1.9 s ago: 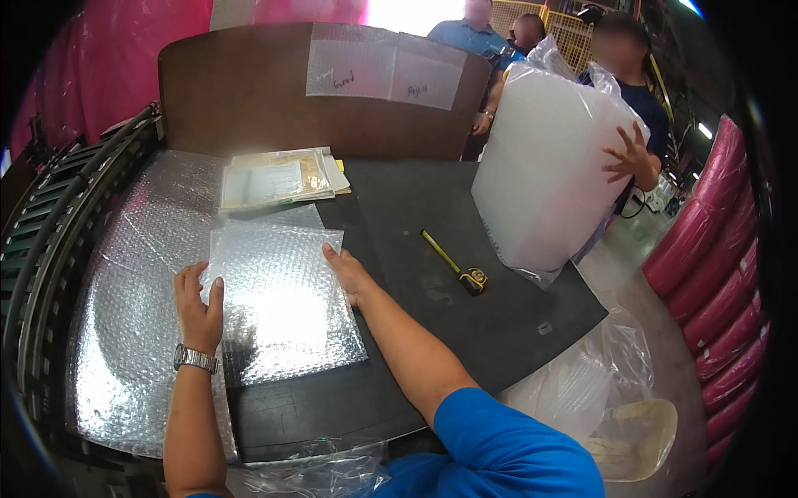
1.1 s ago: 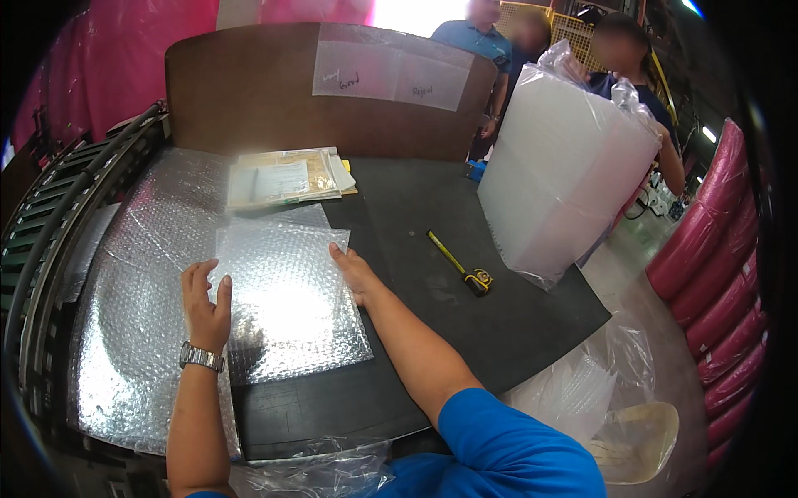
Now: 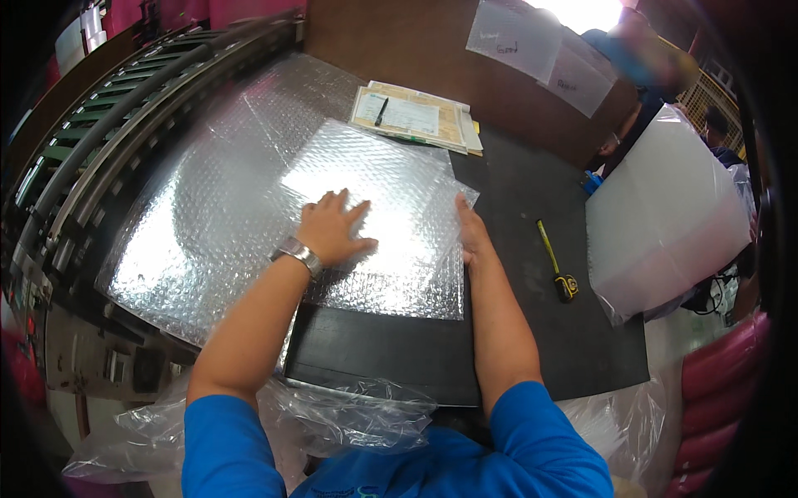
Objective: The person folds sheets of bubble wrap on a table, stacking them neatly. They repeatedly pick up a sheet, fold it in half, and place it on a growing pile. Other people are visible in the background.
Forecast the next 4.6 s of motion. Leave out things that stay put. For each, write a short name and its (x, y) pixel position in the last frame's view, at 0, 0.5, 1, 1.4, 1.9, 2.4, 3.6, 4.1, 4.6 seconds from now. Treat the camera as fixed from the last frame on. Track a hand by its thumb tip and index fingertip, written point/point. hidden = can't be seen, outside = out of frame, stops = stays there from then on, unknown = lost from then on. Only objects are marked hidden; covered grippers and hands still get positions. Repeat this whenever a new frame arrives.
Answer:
stack of bubble wrap sheets: (387, 230) (441, 189) (466, 240) (469, 239) (475, 235) (449, 221) (376, 241) (408, 260) (507, 259)
single bubble wrap sheet: hidden hidden hidden hidden hidden hidden (277, 170) (97, 414) (169, 457)
left hand: (375, 244)/(363, 201) (359, 192)/(295, 132) (397, 269)/(390, 175) (421, 263)/(401, 195) (419, 260)/(404, 208) (406, 248)/(391, 205) (277, 334)/(232, 295) (126, 437)/(139, 426) (168, 482)/(176, 468)
right hand: (451, 200)/(441, 198) (512, 179)/(514, 121) (516, 238)/(498, 149) (516, 253)/(506, 155) (610, 247)/(580, 224) (571, 245)/(549, 217) (490, 247)/(491, 225) (496, 245)/(496, 227) (536, 242)/(533, 223)

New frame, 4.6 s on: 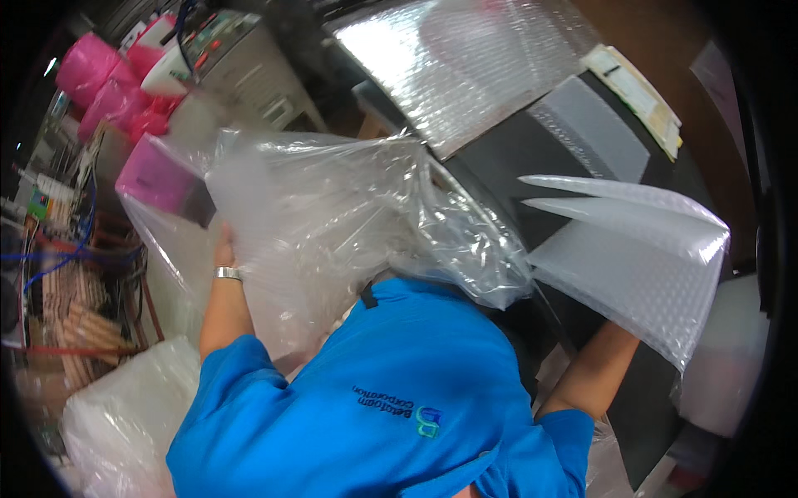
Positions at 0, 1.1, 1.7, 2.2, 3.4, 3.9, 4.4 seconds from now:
stack of bubble wrap sheets: (642, 255) outside (532, 495) hidden hidden hidden hidden
stack of bubble wrap sheets: (589, 131) (589, 131) (589, 131) (589, 131) (602, 140) (587, 143) (582, 147)
left hand: (225, 229)/(243, 225) (323, 244)/(337, 240) (441, 319)/(463, 284) (560, 242)/(588, 240) (574, 146)/(586, 137) (545, 125)/(538, 96) (573, 179)/(584, 146)
right hand: (677, 237)/(682, 222) outside outside (669, 221)/(665, 220) (632, 174)/(634, 180) (633, 176)/(634, 183) (618, 180)/(635, 173)

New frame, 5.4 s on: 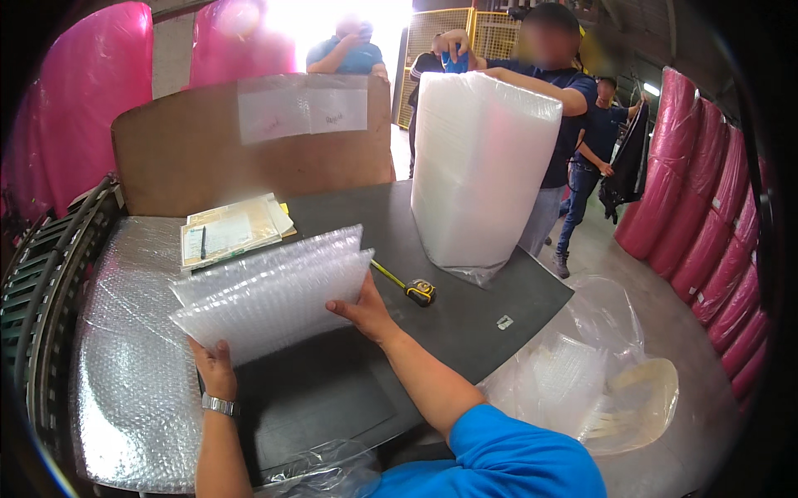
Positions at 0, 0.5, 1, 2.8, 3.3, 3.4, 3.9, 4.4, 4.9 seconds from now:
stack of bubble wrap sheets: (274, 299) (268, 270) (247, 296) (274, 287) (282, 294) (284, 296) (292, 298) (339, 301) (570, 357)
single bubble wrap sheet: hidden hidden hidden hidden hidden hidden hidden (225, 276) (248, 289)
left hand: (222, 340)/(193, 320) (233, 334)/(168, 323) (229, 327)/(204, 310) (255, 340)/(233, 329) (265, 342)/(233, 322) (266, 342)/(233, 323) (269, 344)/(238, 326) (218, 330)/(215, 321) (190, 333)/(196, 318)
right hand: (329, 307)/(342, 264) (334, 276)/(342, 245) (315, 247)/(340, 204) (351, 243)/(357, 227) (343, 284)/(346, 265) (343, 286)/(347, 268) (352, 294)/(355, 277) (413, 300)/(411, 289) (597, 371)/(604, 363)

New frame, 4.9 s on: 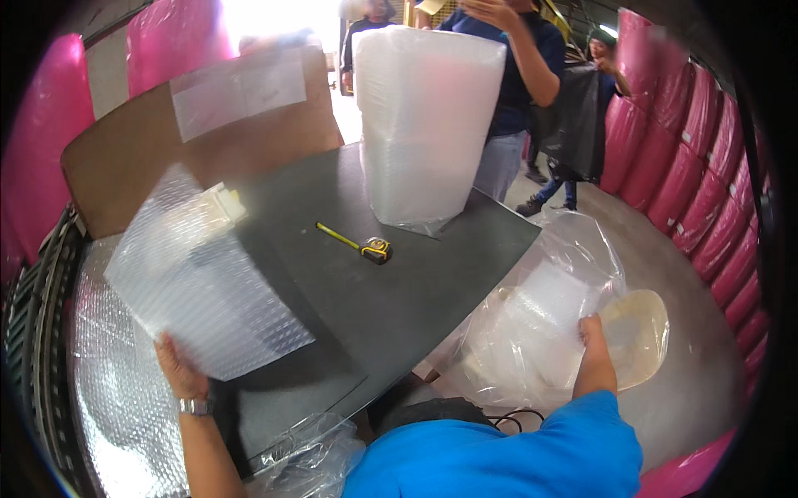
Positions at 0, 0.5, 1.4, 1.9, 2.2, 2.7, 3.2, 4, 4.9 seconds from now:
stack of bubble wrap sheets: (551, 299) (589, 321) hidden hidden hidden hidden hidden hidden hidden
single bubble wrap sheet: (206, 280) (194, 461) hidden outside outside outside hidden hidden hidden
stack of bubble wrap sheets: hidden (223, 306) (221, 320) (217, 317) (233, 307) (233, 302) (227, 304) (239, 310) (239, 305)
left hand: (162, 335)/(167, 320) (133, 425)/(137, 395) unknown
right hand: (582, 311)/(588, 302) (621, 337)/(627, 324) (297, 305)/(284, 298) (298, 318)/(285, 306) (301, 290)/(300, 265) (275, 287)/(278, 266) (268, 296)/(273, 271) (270, 288)/(275, 252) (272, 288)/(279, 261)

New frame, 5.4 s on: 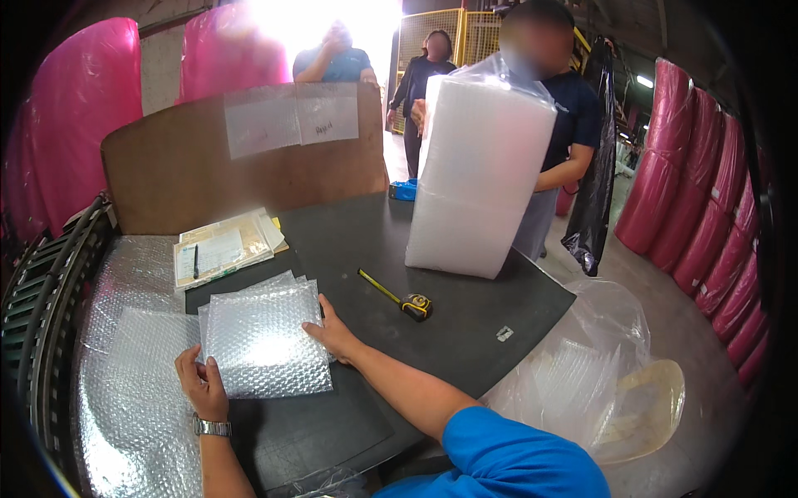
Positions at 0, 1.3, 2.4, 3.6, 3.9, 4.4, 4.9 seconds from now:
stack of bubble wrap sheets: (264, 340) (282, 333) (278, 349) (266, 366) (267, 358) (265, 306) (288, 343)
left hand: (207, 360)/(198, 347) (219, 355)/(208, 341) (240, 360)/(211, 344) (212, 360)/(191, 364) (209, 359)/(198, 354) (205, 356)/(162, 336) (267, 388)/(207, 325)
right hand: (303, 325)/(320, 300) (317, 320)/(329, 291) (322, 321)/(322, 296) (315, 342)/(311, 298) (311, 343)/(310, 300) (312, 306)/(308, 263) (313, 325)/(280, 253)

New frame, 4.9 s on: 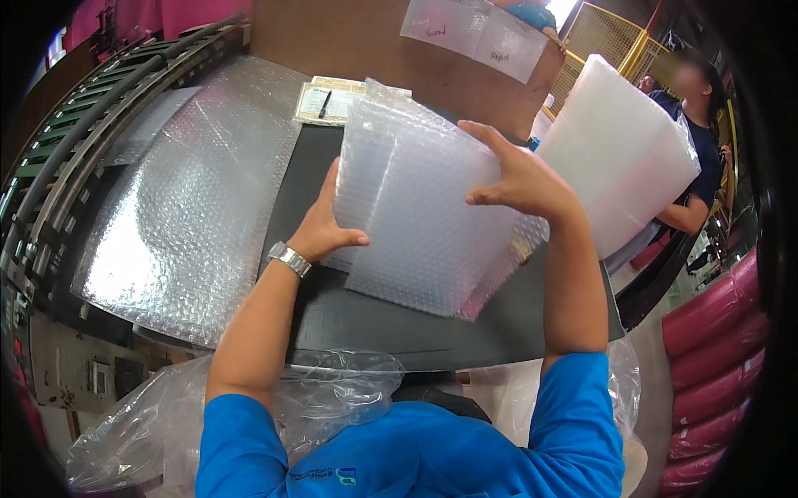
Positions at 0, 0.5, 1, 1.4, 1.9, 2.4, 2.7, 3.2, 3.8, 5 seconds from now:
stack of bubble wrap sheets: (424, 212) (417, 204) (422, 197) (423, 196) (435, 197) (430, 195) (432, 192) (425, 196) (442, 187) (440, 206)
left hand: (371, 244)/(332, 158) (374, 248)/(330, 157) (380, 227)/(356, 172) (389, 230)/(367, 189) (388, 229)/(374, 196) (389, 226)/(373, 194) (391, 227)/(375, 194) (388, 225)/(372, 192) (382, 222)/(362, 179) (388, 235)/(369, 194)
right hand: (468, 205)/(467, 128) (471, 201)/(461, 116) (476, 187)/(483, 116) (457, 195)/(460, 130) (455, 135)/(455, 137) (416, 113)/(419, 112) (401, 92)/(405, 104) (383, 104)/(387, 112) (549, 196)/(523, 170) (482, 236)/(491, 210)

